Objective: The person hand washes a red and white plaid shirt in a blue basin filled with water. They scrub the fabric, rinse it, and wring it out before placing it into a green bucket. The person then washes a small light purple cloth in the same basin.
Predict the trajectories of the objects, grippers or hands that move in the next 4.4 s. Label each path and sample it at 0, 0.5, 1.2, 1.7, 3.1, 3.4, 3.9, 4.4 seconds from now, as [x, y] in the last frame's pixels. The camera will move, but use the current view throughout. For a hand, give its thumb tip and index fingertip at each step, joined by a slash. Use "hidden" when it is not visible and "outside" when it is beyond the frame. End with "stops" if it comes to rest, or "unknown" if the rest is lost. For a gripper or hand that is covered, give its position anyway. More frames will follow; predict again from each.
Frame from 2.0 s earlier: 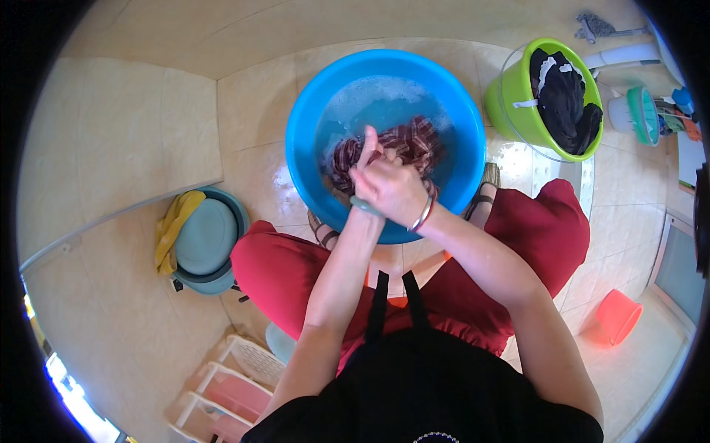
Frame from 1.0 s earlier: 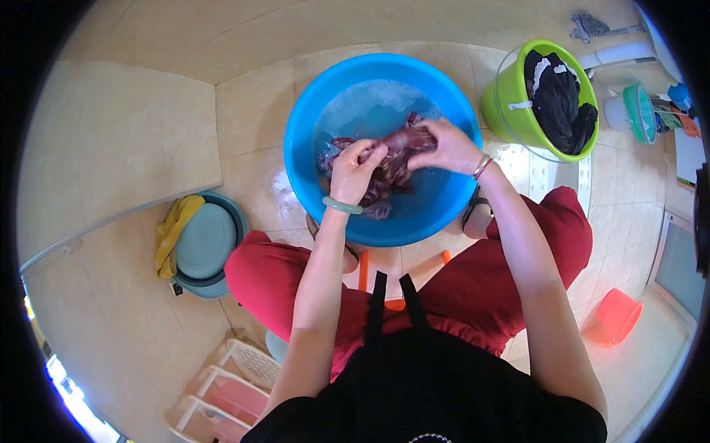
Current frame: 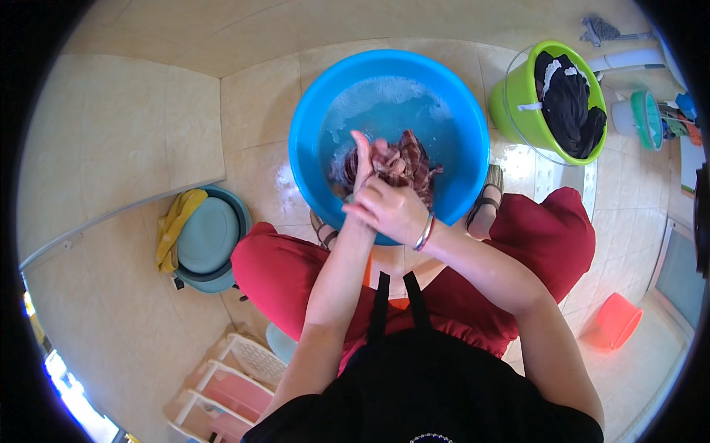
red and white plaid shirt: [399, 166] [404, 167] [378, 173] [415, 179] [367, 165] [395, 161] [396, 164] [397, 168]
left hand: [357, 139]/[377, 144] [371, 157]/[382, 164] [399, 161]/[401, 170] [392, 148]/[398, 163] [384, 155]/[398, 151] [367, 150]/[375, 159] [361, 151]/[370, 154] [360, 153]/[366, 162]
right hand: [354, 208]/[363, 199] [362, 190]/[370, 186] [407, 144]/[413, 157] [436, 137]/[438, 143] [386, 145]/[398, 154] [362, 186]/[371, 185] [356, 193]/[365, 191] [358, 193]/[367, 194]

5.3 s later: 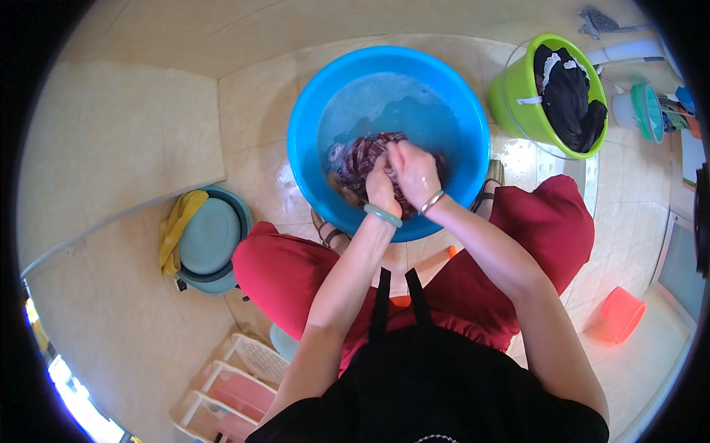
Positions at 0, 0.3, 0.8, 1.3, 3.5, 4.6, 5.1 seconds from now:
red and white plaid shirt: [366, 164] [364, 162] [405, 168] [383, 159] [383, 167] [372, 165] [377, 165]
left hand: [382, 155]/[394, 156] [385, 148]/[393, 157] [394, 160]/[387, 130] [347, 141]/[332, 118] [336, 127]/[348, 132] [388, 149]/[391, 162] [394, 155]/[401, 162]
right hand: [391, 149]/[396, 158] [387, 155]/[392, 156] [409, 146]/[396, 131] [413, 146]/[417, 124] [411, 163]/[416, 145] [401, 134]/[408, 146] [406, 136]/[411, 147]

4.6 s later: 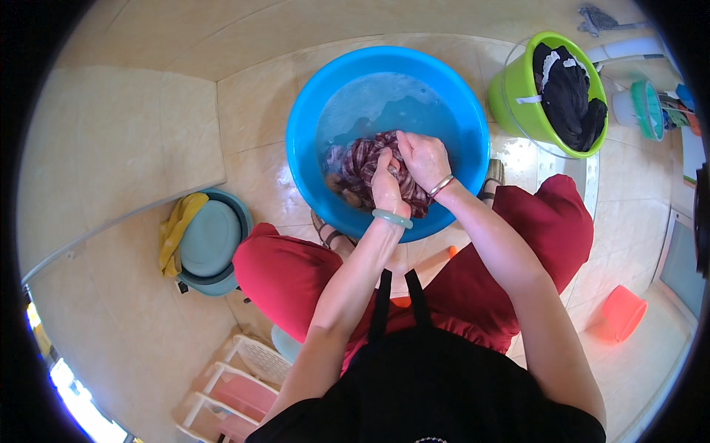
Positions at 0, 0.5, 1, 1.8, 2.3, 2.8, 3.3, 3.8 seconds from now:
red and white plaid shirt: [369, 167] [375, 167] [376, 165] [383, 161] [388, 169] [369, 162] [366, 159] [392, 161]
left hand: [386, 151]/[389, 164] [392, 157]/[399, 163] [395, 153]/[402, 157] [340, 138]/[334, 115] [355, 150]/[375, 146] [379, 158]/[391, 156] [376, 154]/[389, 149] [371, 134]/[391, 132]
right hand: [398, 136]/[406, 148] [403, 137]/[408, 149] [410, 134]/[417, 148] [439, 137]/[433, 108] [344, 246]/[341, 226] [391, 144]/[397, 152] [382, 141]/[390, 146] [411, 113]/[414, 125]

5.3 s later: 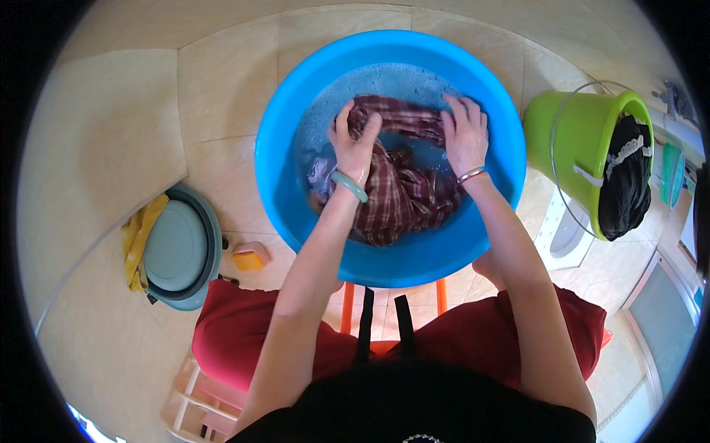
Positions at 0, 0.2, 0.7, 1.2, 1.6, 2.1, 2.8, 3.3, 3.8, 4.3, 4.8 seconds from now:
red and white plaid shirt: [395, 181] [392, 177] [393, 193] [414, 171] [436, 185] [397, 173] [422, 170] [409, 191] [399, 182] [421, 174] [406, 217]
left hand: [377, 118]/[355, 105] [381, 134]/[375, 99] [370, 129]/[364, 111] [396, 131]/[401, 114] [356, 144]/[383, 148] [372, 120]/[361, 106] [379, 124]/[397, 107] [378, 130]/[386, 126] [365, 118]/[358, 116] [379, 114]/[394, 108] [365, 141]/[388, 138]
right hand: [443, 114]/[447, 98] [400, 135]/[398, 109] [419, 116]/[422, 107] [352, 218]/[366, 208] [357, 166]/[373, 168] [418, 131]/[416, 110] [349, 218]/[365, 205] [394, 117]/[401, 124] [426, 136]/[416, 113] [357, 209]/[365, 203] [380, 146]/[392, 153]

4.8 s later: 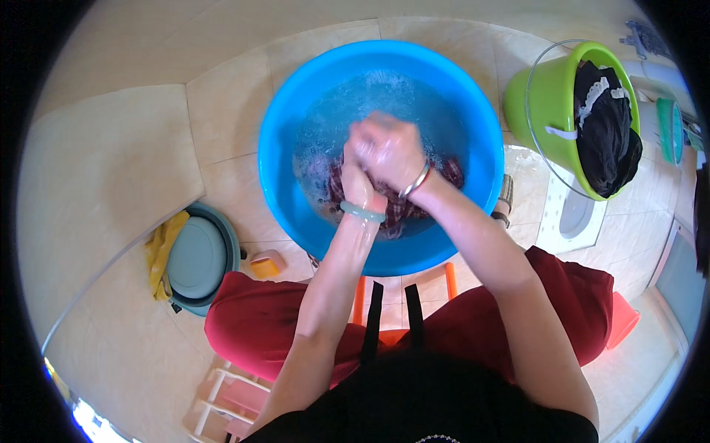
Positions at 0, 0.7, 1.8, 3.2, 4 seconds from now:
red and white plaid shirt: [390, 199] [380, 163] [369, 207] [364, 173] [373, 179]
left hand: [347, 139]/[367, 134] [368, 182]/[362, 176] [333, 198]/[337, 171] [286, 169]/[310, 145] [357, 174]/[377, 182]
right hand: [353, 138]/[365, 142] [404, 173]/[408, 165] [408, 180]/[411, 159] [438, 190]/[438, 157] [350, 222]/[363, 225]

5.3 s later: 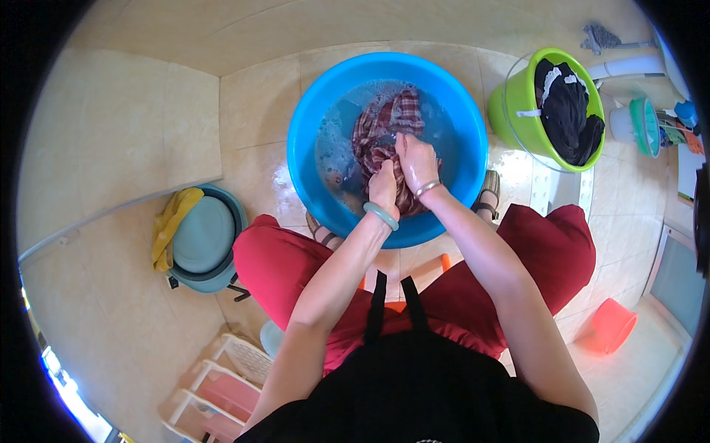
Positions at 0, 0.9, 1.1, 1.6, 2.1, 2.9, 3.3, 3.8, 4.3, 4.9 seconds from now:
red and white plaid shirt: [385, 142] [395, 154] [394, 152] [393, 136] [396, 141] [384, 135] [385, 136] [390, 141] [378, 145] [393, 153]
left hand: [387, 158]/[398, 160] [384, 152]/[393, 153] [336, 139]/[344, 138] [375, 161]/[375, 157] [386, 163]/[380, 153] [384, 152]/[395, 152] [390, 159]/[401, 159] [389, 155]/[401, 154] [395, 159]/[409, 162] [390, 187]/[391, 191]
right hand: [394, 138]/[401, 149] [414, 124]/[421, 138] [442, 103]/[441, 110] [431, 155]/[451, 149] [431, 137]/[434, 132] [389, 137]/[398, 148] [401, 134]/[406, 147] [417, 131]/[422, 142] [399, 224]/[394, 219] [414, 126]/[419, 139]

